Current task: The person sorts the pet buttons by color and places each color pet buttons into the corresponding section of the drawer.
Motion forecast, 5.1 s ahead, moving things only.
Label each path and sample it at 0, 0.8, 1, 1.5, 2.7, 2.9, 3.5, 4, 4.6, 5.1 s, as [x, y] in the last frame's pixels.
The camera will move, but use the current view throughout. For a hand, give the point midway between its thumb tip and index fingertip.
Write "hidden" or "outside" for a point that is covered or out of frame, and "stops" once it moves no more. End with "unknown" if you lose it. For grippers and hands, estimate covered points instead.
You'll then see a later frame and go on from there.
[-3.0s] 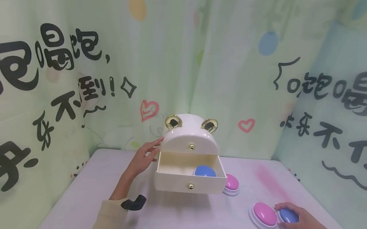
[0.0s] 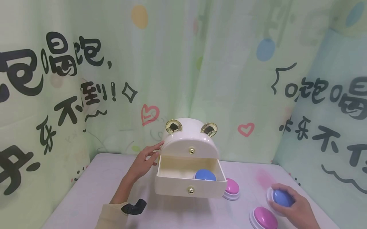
blue pet button: [281, 198] [274, 193] [272, 193] [265, 190] [250, 179] [248, 177] [236, 174] [228, 170] [219, 166] [210, 166]
right hand: [273, 191] [264, 187] [263, 186] [258, 183] [245, 174] [242, 172] [232, 170] [224, 167] [216, 164] [207, 165]

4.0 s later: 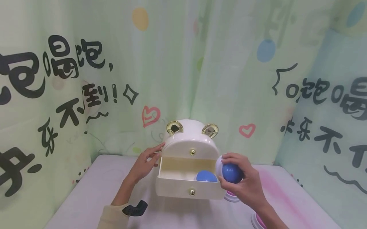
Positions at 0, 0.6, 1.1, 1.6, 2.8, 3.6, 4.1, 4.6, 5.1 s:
blue pet button: [229, 172] [221, 168] [209, 166] [206, 168] [178, 173] stops
right hand: [225, 169] [217, 166] [208, 166] [205, 169] [196, 167] [200, 169] [202, 183] [197, 193] [196, 192]

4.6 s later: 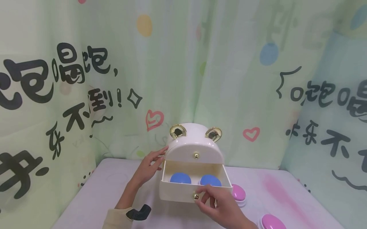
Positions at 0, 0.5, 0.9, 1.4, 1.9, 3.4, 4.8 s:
white rectangular drawer with gold knob: [196, 186] [196, 187] [196, 183] [194, 176] [193, 172] stops
right hand: [200, 197] [200, 197] [201, 193] [198, 181] [197, 174] [196, 185] [193, 187]

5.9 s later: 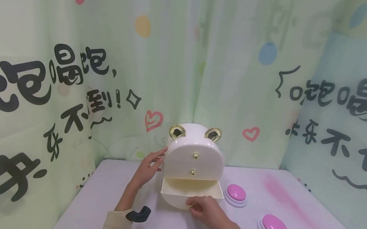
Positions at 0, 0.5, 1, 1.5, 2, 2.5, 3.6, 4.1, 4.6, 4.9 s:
white curved drawer with gold knob: [191, 197] [192, 201] [192, 205] stops
right hand: [193, 206] [193, 213] [193, 219] [193, 220] [196, 212] [211, 202] [244, 190] [259, 193] [263, 201] [262, 204]

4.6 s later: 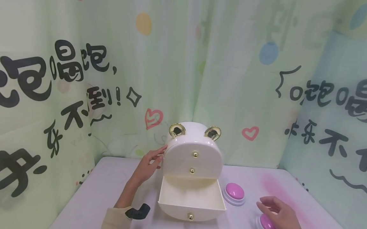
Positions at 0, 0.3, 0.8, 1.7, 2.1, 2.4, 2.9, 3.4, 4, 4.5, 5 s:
pink pet button: [265, 223] [265, 223] [265, 223] [266, 221] [267, 221] [267, 217] [265, 210] [263, 209] [258, 205] [251, 201] [241, 196]
right hand: [261, 200] [260, 203] [261, 212] [260, 218] [261, 218] [260, 212] [257, 204] [254, 203] [249, 200] [243, 196] [235, 191]

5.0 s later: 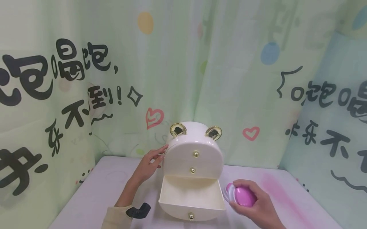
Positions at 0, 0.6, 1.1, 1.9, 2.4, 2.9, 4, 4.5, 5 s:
pink pet button: [243, 197] [228, 195] [220, 195] [210, 196] [188, 200] stops
right hand: [235, 192] [223, 192] [216, 193] [206, 193] [208, 192] [210, 192] [226, 190] [230, 186] [231, 185]

